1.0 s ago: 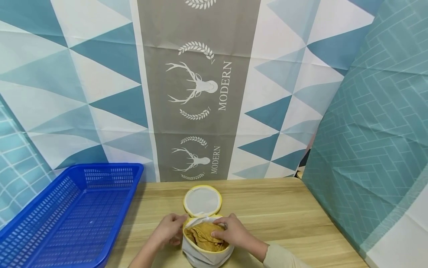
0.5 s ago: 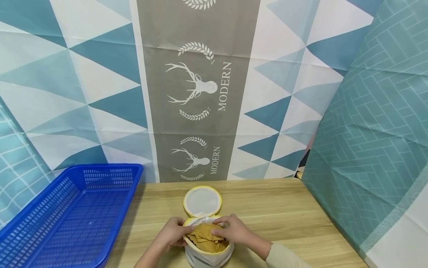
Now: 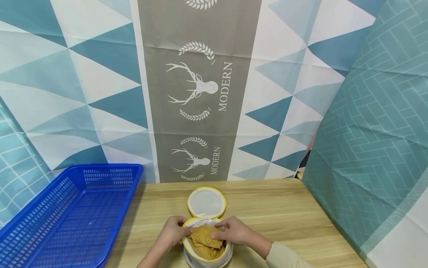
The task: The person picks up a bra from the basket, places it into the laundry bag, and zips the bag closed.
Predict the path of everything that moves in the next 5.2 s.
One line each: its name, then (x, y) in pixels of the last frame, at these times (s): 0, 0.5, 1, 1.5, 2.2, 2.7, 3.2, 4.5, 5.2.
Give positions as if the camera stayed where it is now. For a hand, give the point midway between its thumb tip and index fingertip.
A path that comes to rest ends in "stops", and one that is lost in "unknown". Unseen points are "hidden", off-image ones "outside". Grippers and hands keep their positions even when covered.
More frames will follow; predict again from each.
mustard yellow bra: (206, 242) (206, 243) (208, 240) (210, 242) (212, 239) (213, 238) (212, 239) (200, 230) (199, 225)
left hand: (187, 232) (186, 225) (184, 215) (204, 235) (202, 238) (200, 239) (200, 239) (197, 236) (198, 222)
right hand: (208, 234) (208, 240) (208, 240) (209, 238) (223, 231) (225, 223) (217, 254) (224, 220) (224, 214)

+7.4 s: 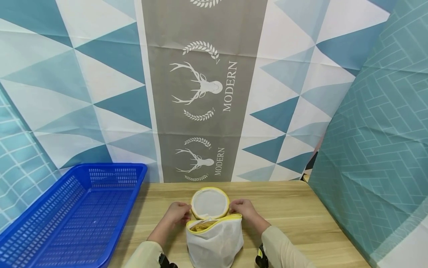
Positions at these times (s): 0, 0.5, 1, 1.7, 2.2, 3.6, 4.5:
left hand: (184, 209) (188, 210) (187, 205) (185, 199) (184, 197) (188, 200) (192, 206)
right hand: (227, 208) (225, 209) (224, 208) (225, 197) (227, 194) (231, 196) (232, 204)

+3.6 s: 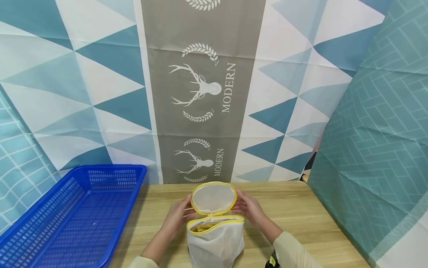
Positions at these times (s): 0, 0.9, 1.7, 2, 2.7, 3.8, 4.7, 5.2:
left hand: (187, 200) (191, 206) (196, 214) (196, 216) (196, 218) (199, 207) (208, 206) (206, 207)
right hand: (231, 196) (232, 204) (226, 209) (218, 211) (214, 216) (210, 215) (209, 215) (206, 213)

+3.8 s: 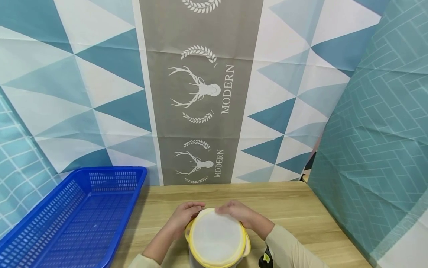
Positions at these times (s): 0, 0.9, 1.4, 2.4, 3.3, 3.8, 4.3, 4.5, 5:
left hand: (199, 208) (208, 207) (206, 208) (206, 210) (200, 210) stops

